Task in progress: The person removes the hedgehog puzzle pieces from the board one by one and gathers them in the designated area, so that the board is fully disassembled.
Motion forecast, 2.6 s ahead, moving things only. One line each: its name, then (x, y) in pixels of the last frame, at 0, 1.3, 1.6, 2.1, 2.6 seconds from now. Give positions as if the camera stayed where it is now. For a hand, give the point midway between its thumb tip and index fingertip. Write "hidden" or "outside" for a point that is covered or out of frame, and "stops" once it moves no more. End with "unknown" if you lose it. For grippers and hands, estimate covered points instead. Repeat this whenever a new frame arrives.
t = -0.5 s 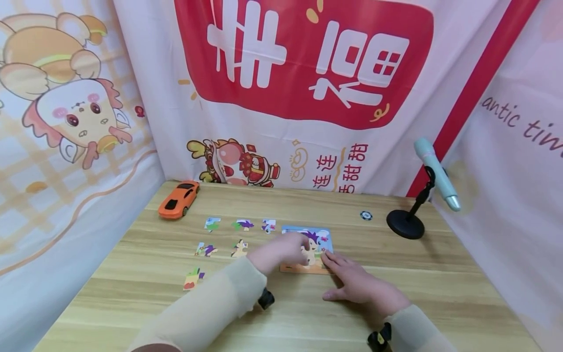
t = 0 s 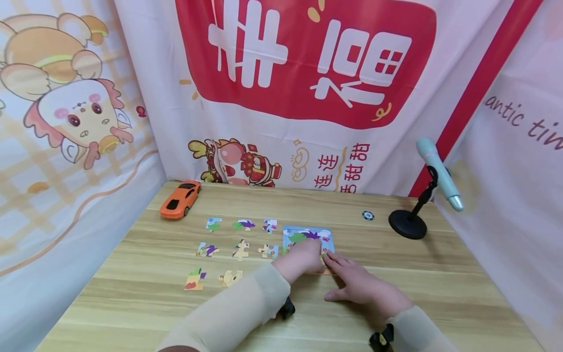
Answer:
yellow-green corner puzzle piece: hidden (327, 260) (311, 252) (267, 275) (264, 279)
left hand: (317, 259) (316, 254) (303, 240) (261, 261) (257, 267)

